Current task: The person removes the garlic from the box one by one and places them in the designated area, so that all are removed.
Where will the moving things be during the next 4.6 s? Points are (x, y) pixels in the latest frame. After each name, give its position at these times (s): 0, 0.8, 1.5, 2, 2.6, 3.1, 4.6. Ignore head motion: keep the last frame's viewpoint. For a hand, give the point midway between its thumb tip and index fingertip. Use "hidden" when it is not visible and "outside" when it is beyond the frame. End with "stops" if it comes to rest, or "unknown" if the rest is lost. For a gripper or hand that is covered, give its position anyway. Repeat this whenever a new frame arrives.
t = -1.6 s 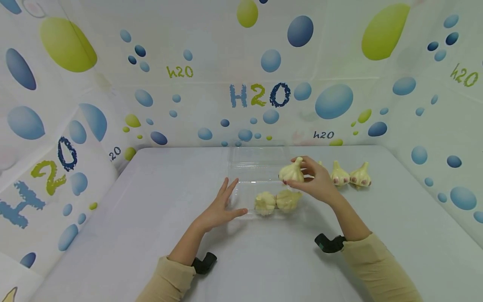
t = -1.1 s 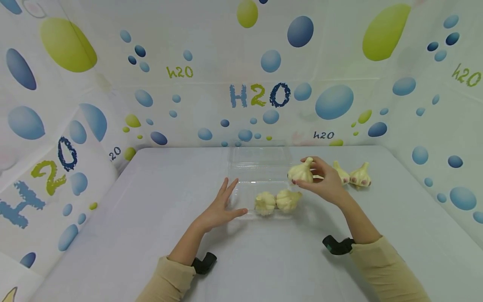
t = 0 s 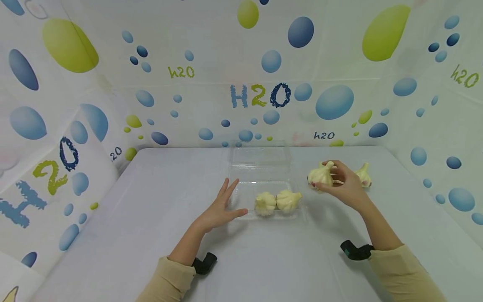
garlic bulb: (321, 177) (327, 183) (326, 190) (325, 194) (325, 194) (325, 194) (330, 198)
right hand: (313, 174) (321, 181) (321, 189) (320, 193) (320, 193) (321, 190) (331, 175)

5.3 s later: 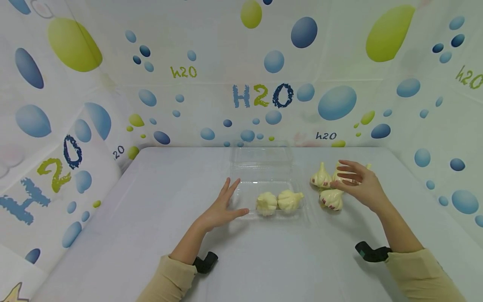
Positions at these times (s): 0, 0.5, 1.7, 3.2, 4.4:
right hand: (330, 172) (320, 172) (290, 176) (265, 184) (252, 192)

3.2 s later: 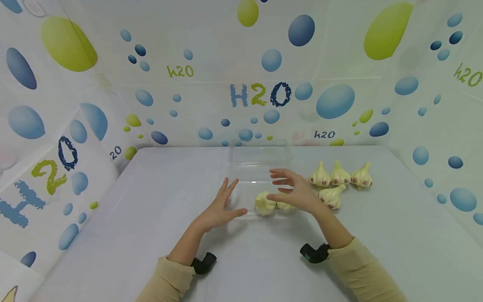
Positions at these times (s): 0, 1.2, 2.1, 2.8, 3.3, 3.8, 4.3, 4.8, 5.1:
garlic bulb: (265, 203) (265, 203) (262, 200) (259, 198) (260, 193) (265, 189) (273, 185) (283, 182) (290, 181)
right hand: (263, 184) (250, 192) (247, 197) (244, 192) (246, 188) (252, 182) (261, 178) (272, 174) (279, 172)

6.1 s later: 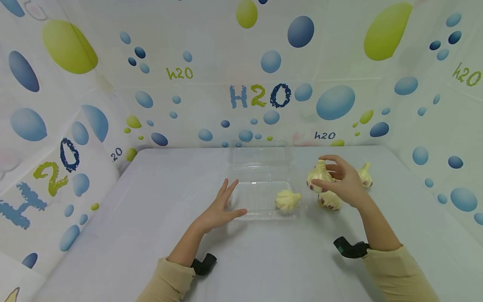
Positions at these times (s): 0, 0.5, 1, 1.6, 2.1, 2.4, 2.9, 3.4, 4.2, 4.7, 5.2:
garlic bulb: (319, 178) (333, 179) (347, 181) (362, 186) (360, 189) (356, 191) (352, 194) stops
right hand: (310, 169) (323, 170) (338, 171) (356, 176) (354, 179) (348, 182) (342, 185) (339, 184) (353, 178) (355, 174) (352, 173)

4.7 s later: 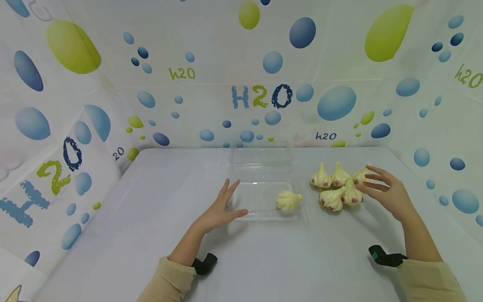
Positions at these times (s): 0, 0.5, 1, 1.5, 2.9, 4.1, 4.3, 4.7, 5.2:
right hand: (357, 175) (353, 174) (339, 173) (325, 173) (296, 178) (281, 185) (276, 188) (271, 192) (265, 197)

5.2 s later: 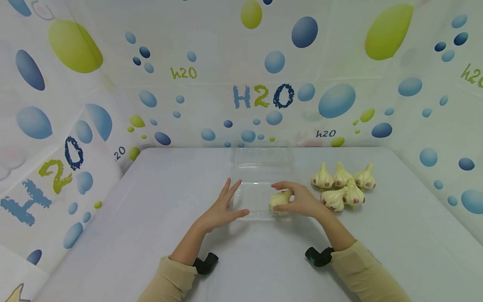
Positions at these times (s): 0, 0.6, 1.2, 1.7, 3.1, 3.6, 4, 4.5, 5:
garlic bulb: (281, 201) (279, 202) (278, 198) (282, 194) (313, 182) (329, 181) (343, 182) (363, 183) (378, 183)
right hand: (266, 197) (266, 198) (266, 196) (270, 192) (301, 179) (318, 177) (332, 177) (353, 178) (368, 178)

